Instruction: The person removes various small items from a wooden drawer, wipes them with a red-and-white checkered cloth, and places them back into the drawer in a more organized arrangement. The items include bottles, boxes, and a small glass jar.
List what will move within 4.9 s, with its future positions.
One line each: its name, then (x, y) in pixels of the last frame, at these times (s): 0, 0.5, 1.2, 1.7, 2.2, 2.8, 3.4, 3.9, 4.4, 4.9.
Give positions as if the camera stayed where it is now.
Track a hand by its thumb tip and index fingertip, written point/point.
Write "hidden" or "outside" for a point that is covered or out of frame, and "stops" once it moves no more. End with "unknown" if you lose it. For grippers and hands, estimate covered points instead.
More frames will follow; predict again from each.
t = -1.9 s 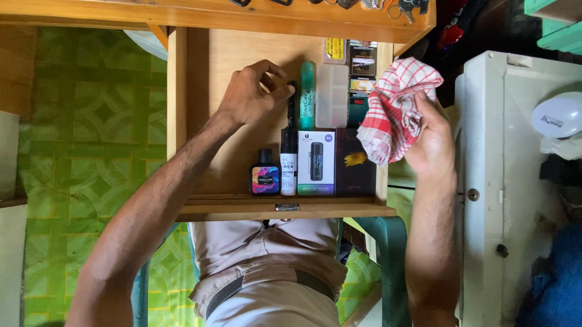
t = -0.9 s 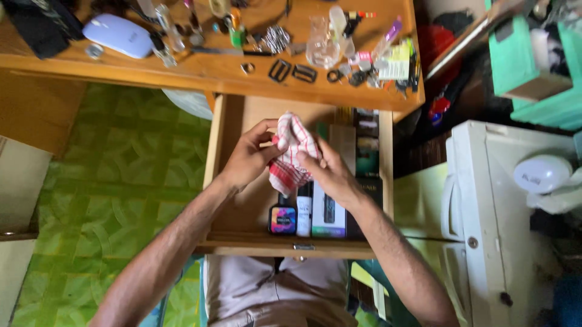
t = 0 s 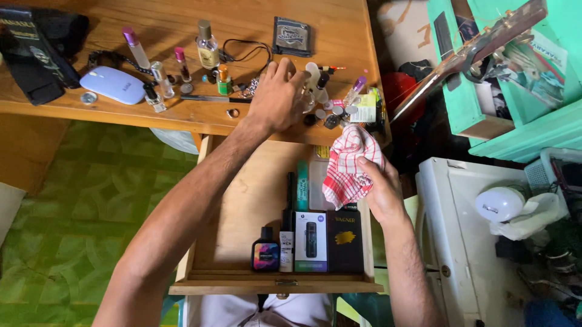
red-and-white checkered cloth: (350, 166) (352, 166) (282, 180) (265, 170) (265, 166) (264, 184) (299, 176) (291, 187) (274, 227) (278, 232)
round clear glass perfume bottle: (305, 100) (302, 103) (267, 210) (243, 189) (249, 188) (245, 202) (225, 244) (237, 250) (235, 247) (229, 248)
left hand: (303, 101)/(305, 74) (299, 105)/(306, 93) (281, 208)/(261, 167) (258, 181)/(234, 162) (259, 192)/(252, 171) (245, 209)/(246, 176) (231, 248)/(241, 222) (252, 263)/(246, 243) (239, 249)/(235, 232) (234, 247)/(239, 232)
right hand: (361, 160)/(358, 142) (362, 163)/(360, 143) (285, 176)/(284, 168) (269, 182)/(269, 164) (266, 183)/(268, 168) (262, 180)/(266, 167) (312, 164)/(307, 148) (299, 172)/(293, 167) (264, 218)/(262, 205) (265, 219)/(260, 204)

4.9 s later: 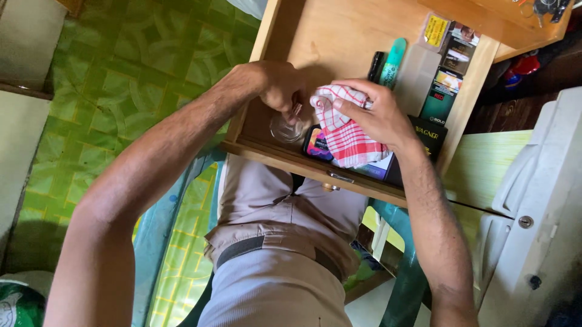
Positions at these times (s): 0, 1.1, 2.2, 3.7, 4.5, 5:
red-and-white checkered cloth: (347, 125) (360, 114) (369, 80) outside (365, 146) (343, 169)
tall glass bottle with cream label and metallic cap: hidden hidden hidden outside (308, 120) (296, 125)
left hand: (292, 127)/(299, 113) (290, 132)/(298, 120) (315, 45)/(312, 38) outside (360, 154)/(337, 129) (347, 155)/(331, 126)
right hand: (338, 105)/(334, 86) (354, 89)/(353, 72) (391, 20)/(377, 50) unknown

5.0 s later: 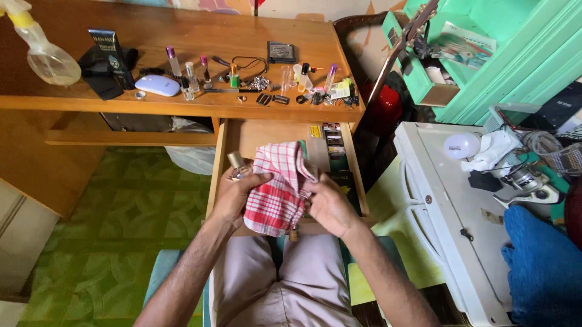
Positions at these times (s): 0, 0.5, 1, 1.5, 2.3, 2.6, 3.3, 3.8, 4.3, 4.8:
red-and-white checkered cloth: (277, 189) (305, 207) (331, 230) (315, 206) (320, 225) (310, 206) (320, 220) (319, 223) (316, 208) (318, 205)
tall glass bottle with cream label and metallic cap: (240, 171) (268, 185) (281, 203) (275, 194) (313, 232) (297, 207) (298, 213) (311, 218) (314, 224) (316, 219)
left hand: (273, 176)/(260, 167) (293, 196)/(279, 165) (301, 199)/(294, 200) (282, 191)/(288, 189) (322, 237)/(314, 224) (300, 214)/(298, 195) (309, 223)/(311, 191) (315, 229)/(318, 206) (321, 233)/(322, 225) (317, 228)/(326, 220)
right hand: (305, 182)/(305, 181) (316, 174)/(313, 181) (322, 237)/(322, 228) (319, 198)/(316, 196) (332, 199)/(323, 210) (311, 213)/(315, 198) (312, 227)/(305, 208) (324, 200)/(304, 207) (321, 203)/(305, 207) (328, 200)/(313, 200)

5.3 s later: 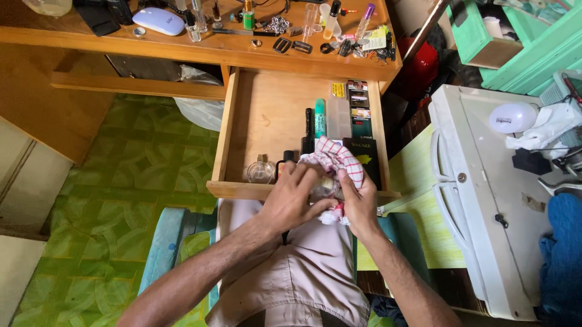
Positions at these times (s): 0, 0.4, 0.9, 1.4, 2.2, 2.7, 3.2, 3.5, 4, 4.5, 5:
red-and-white checkered cloth: (336, 168) (359, 159) (360, 116) (350, 98) (349, 97) stops
tall glass bottle with cream label and metallic cap: (326, 188) (322, 183) (285, 127) (293, 135) (294, 133) (293, 134) (293, 138) stops
left hand: (338, 204)/(321, 181) (331, 201)/(320, 173) (296, 121)/(288, 124) (301, 124)/(289, 123) (303, 128)/(300, 114) (309, 136)/(296, 122) (295, 133)/(294, 118) (299, 134)/(291, 123) (307, 136)/(291, 121) (312, 139)/(292, 122) (312, 133)/(292, 121)
right hand: (337, 172)/(336, 162) (366, 157)/(368, 151) (363, 104)/(365, 101) (354, 87)/(353, 79) (354, 86)/(353, 84) stops

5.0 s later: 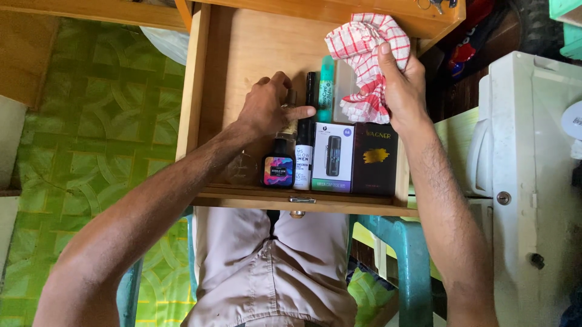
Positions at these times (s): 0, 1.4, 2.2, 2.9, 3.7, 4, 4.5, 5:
red-and-white checkered cloth: (367, 65) (365, 68) (344, 63) (336, 72) (312, 79) stops
tall glass bottle with cream label and metallic cap: (289, 118) (284, 119) (204, 142) (201, 167) (193, 170) (188, 180) stops
left hand: (314, 113)/(289, 89) (290, 115)/(288, 94) (224, 129)/(219, 115) (226, 149)/(214, 140) (198, 141)/(204, 137) (238, 153)/(254, 129) (235, 164)/(253, 155) (236, 164)/(254, 155)
right hand: (383, 46)/(377, 41) (379, 50)/(373, 47) (355, 46)/(353, 38) (347, 54)/(341, 49) (317, 64)/(315, 57) (314, 56)/(313, 49) stops

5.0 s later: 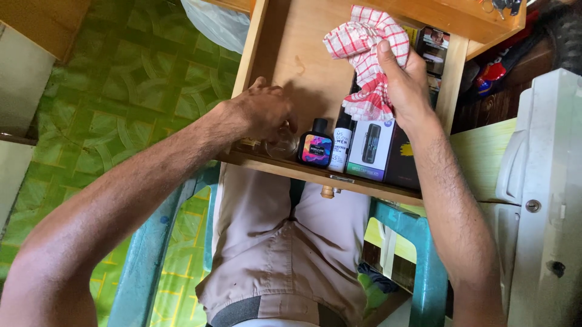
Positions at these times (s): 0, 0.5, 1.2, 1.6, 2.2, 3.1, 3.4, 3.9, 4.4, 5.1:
red-and-white checkered cloth: (368, 60) (372, 60) (362, 66) (381, 46) (365, 63) (309, 18) outside outside outside (353, 94)
slim spray vial with purple cap: hidden hidden hidden hidden hidden outside outside outside outside (342, 89)
left hand: (276, 138)/(293, 133) (284, 128)/(306, 99) (323, 69)/(333, 52) (383, 102)/(387, 67) (314, 34)/(318, 29) outside outside outside outside (335, 107)/(340, 59)
right hand: (381, 44)/(375, 37) (388, 44)/(381, 38) (385, 68)/(386, 40) (369, 39)/(383, 14) (370, 17)/(368, 16) outside outside outside outside (345, 78)/(347, 72)

